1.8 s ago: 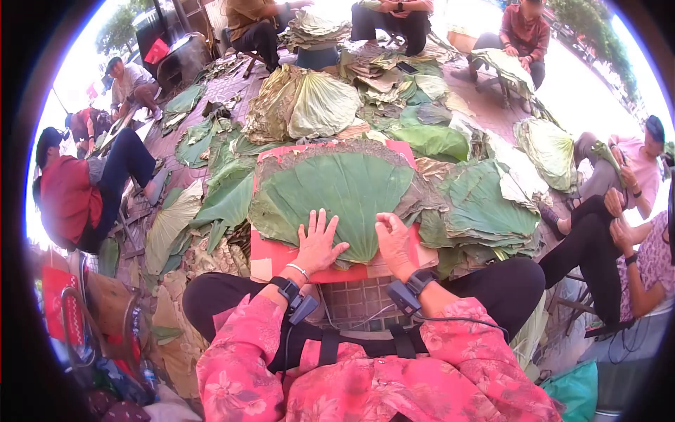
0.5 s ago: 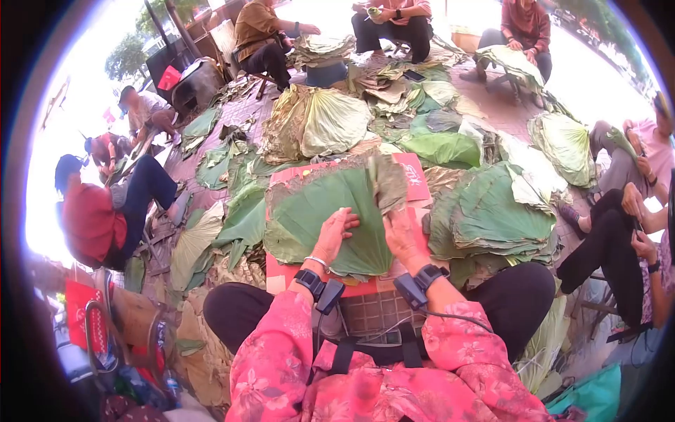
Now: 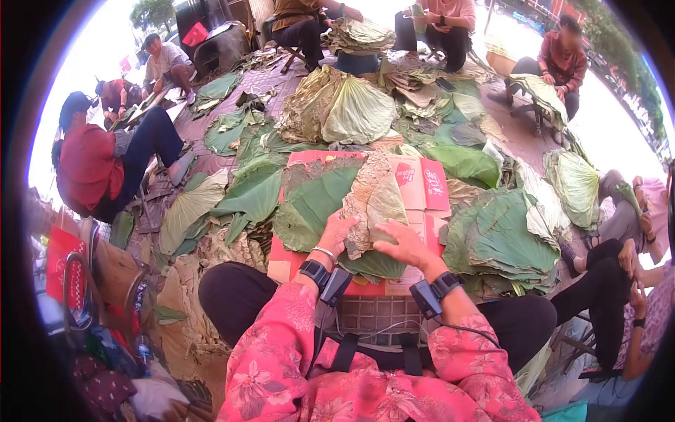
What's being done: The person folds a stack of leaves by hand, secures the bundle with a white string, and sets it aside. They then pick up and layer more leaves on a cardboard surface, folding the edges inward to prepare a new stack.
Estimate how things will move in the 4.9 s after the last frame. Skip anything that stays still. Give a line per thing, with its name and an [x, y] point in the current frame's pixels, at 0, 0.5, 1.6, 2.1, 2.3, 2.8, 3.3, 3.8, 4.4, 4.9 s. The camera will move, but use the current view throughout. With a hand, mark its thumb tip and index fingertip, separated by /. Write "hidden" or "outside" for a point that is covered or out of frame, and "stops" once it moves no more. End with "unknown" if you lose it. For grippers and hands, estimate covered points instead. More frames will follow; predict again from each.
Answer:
green lotus leaf stack with brown dried backing (first bundle): [350, 213] [338, 209] [335, 214] [337, 213] [359, 198] stops
left hand: [360, 218]/[360, 207] [336, 226]/[324, 212] [316, 231]/[307, 229] [307, 221]/[302, 213] [360, 233]/[355, 212] [377, 230]/[360, 213] [387, 240]/[369, 214] [380, 239]/[369, 219] [382, 242]/[369, 216] [383, 245]/[373, 220]
right hand: [382, 241]/[379, 225] [355, 232]/[361, 205] [353, 235]/[360, 206] unknown

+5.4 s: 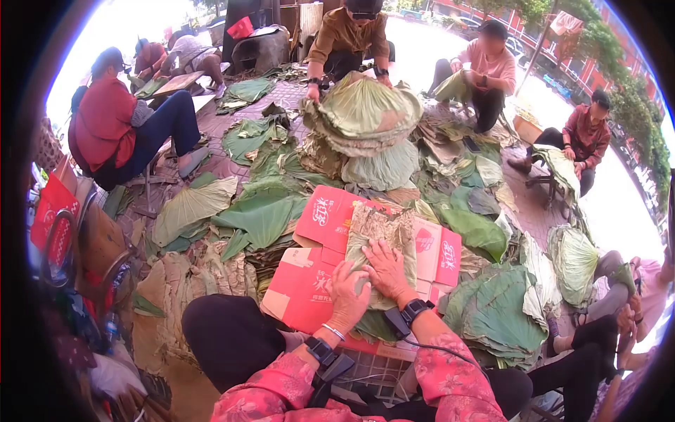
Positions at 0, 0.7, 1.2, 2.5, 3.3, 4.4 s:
green lotus leaf stack with brown dried backing (first bundle): [382, 256] [381, 256] [382, 258] [379, 265] [383, 270] [396, 278]
left hand: [369, 288]/[365, 274] [358, 236]/[354, 242] [376, 295]/[368, 263] [377, 301]/[383, 284] [358, 293]/[349, 280] [408, 293]/[410, 274]
right hand: [363, 268]/[365, 249] [363, 270]/[368, 247] [366, 268]/[367, 248] [355, 293]/[367, 265] [361, 296]/[370, 280] [417, 292]/[404, 287]

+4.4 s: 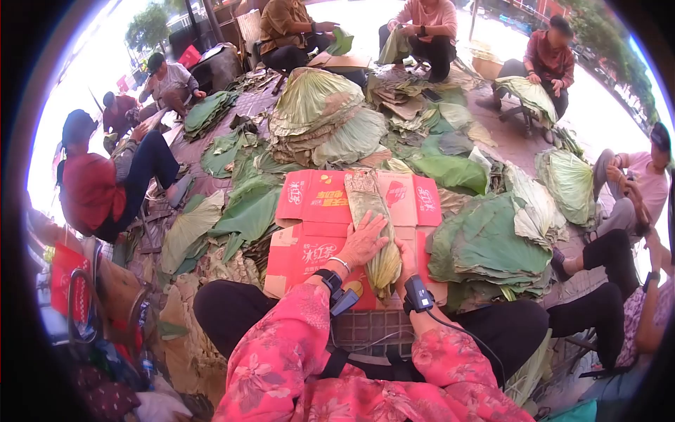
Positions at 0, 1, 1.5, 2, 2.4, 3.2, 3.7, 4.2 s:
green lotus leaf stack with brown dried backing (first bundle): [372, 229] [372, 231] [360, 237] [338, 229] [328, 230] [327, 232] [362, 244] [347, 216]
left hand: [386, 240]/[385, 222] [373, 239]/[368, 215] [356, 241]/[359, 234] [331, 230]/[336, 225] [320, 231]/[328, 225] [316, 236]/[327, 227] [348, 265]/[366, 256] [340, 228]/[345, 221]
right hand: [397, 238]/[383, 236] [386, 252]/[401, 232] [390, 250]/[386, 249] [411, 345]/[416, 338] [386, 345]/[382, 345] [393, 348]/[393, 349] [384, 264]/[377, 257] [444, 228]/[447, 221]

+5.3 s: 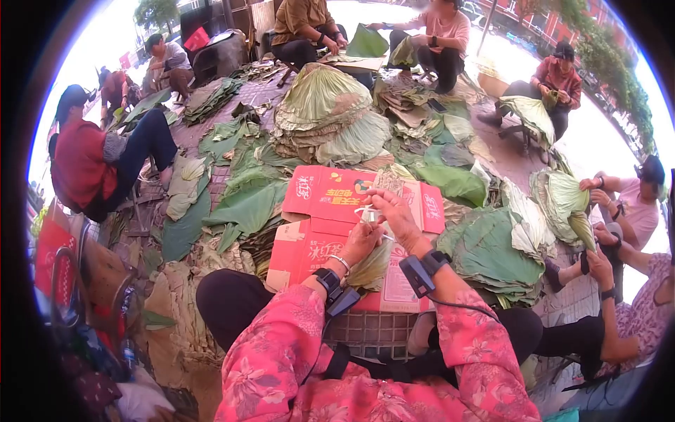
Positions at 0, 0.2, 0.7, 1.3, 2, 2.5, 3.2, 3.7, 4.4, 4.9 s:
white string: [368, 214] [376, 214] [368, 230] [384, 239] [384, 248] [387, 245] [391, 221] [395, 227] [381, 233] [386, 235]
left hand: [380, 229]/[382, 231] [380, 231]/[385, 231] [383, 236]/[385, 238] [382, 233]/[382, 229] [382, 238]/[379, 232] [384, 240]/[376, 237] [391, 238]/[390, 234] [389, 234]/[389, 233] [388, 240]/[389, 238] [386, 234]/[385, 230]
right hand: [375, 200]/[366, 199] [378, 212]/[372, 212] [385, 247]/[386, 249] [387, 238]/[382, 232] [393, 231]/[395, 229] [400, 236]/[406, 234] [390, 230]/[400, 234] [390, 239]/[387, 235] stops

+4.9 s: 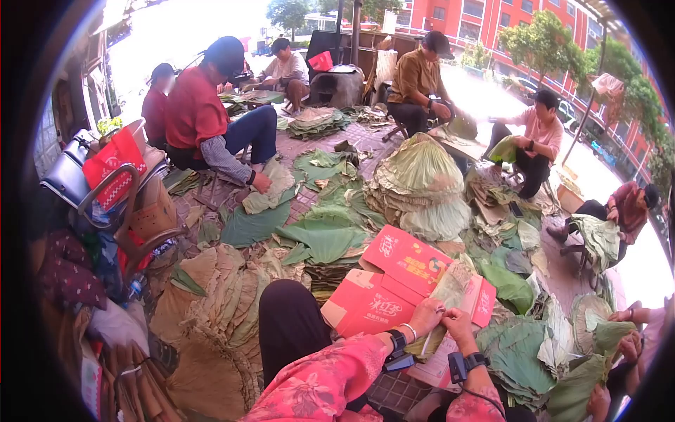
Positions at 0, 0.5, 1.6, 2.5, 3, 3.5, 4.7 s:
green lotus leaf stack with brown dried backing (first bundle): [442, 306] [441, 306] [451, 318] [484, 320] [484, 321] [482, 324] [441, 341]
white string: [441, 312] [441, 312] [446, 325] [482, 333] [484, 333] [484, 335] [451, 372]
left hand: [441, 312]/[442, 308] [442, 313]/[439, 310] [438, 320]/[436, 311] [453, 361]/[455, 345] [447, 362]/[450, 359] [443, 369]/[447, 370] [423, 311]/[426, 297]
right hand: [442, 318]/[442, 317] [445, 316]/[445, 315] [454, 328]/[455, 320] [477, 342]/[483, 330] [479, 340]/[485, 330] [484, 341]/[488, 328] [459, 376]/[459, 358]

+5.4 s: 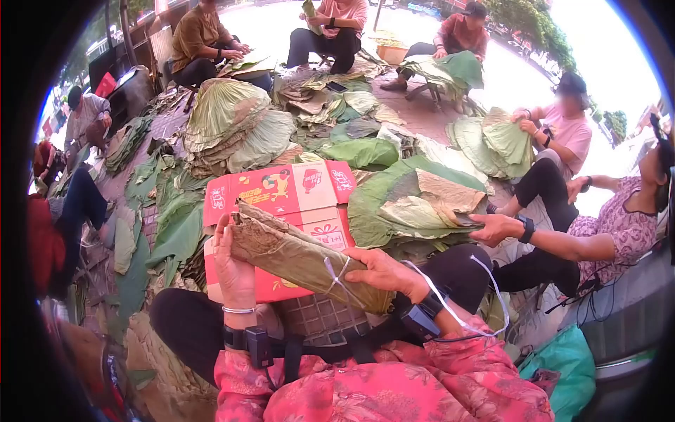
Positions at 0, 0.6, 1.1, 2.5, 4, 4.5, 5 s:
green lotus leaf stack with brown dried backing (first bundle): [308, 260] [470, 202] [501, 320] hidden hidden hidden hidden
white string: [337, 279] [486, 229] [500, 335] hidden hidden hidden hidden
green lotus leaf stack with tan and cream pieces (second stack): [418, 203] [418, 203] [418, 203] [448, 155] [274, 216] stops
left hand: [228, 230]/[228, 215] [240, 235]/[246, 222] [257, 239]/[265, 229] [319, 263]/[322, 257] [266, 253]/[257, 241] [265, 255]/[255, 244] [263, 255]/[249, 246]
right hand: [349, 279]/[337, 257] [492, 233]/[484, 216] [503, 339]/[504, 328] [480, 157]/[483, 156] [318, 229]/[321, 215] [333, 219]/[345, 205] [299, 250]/[289, 242]

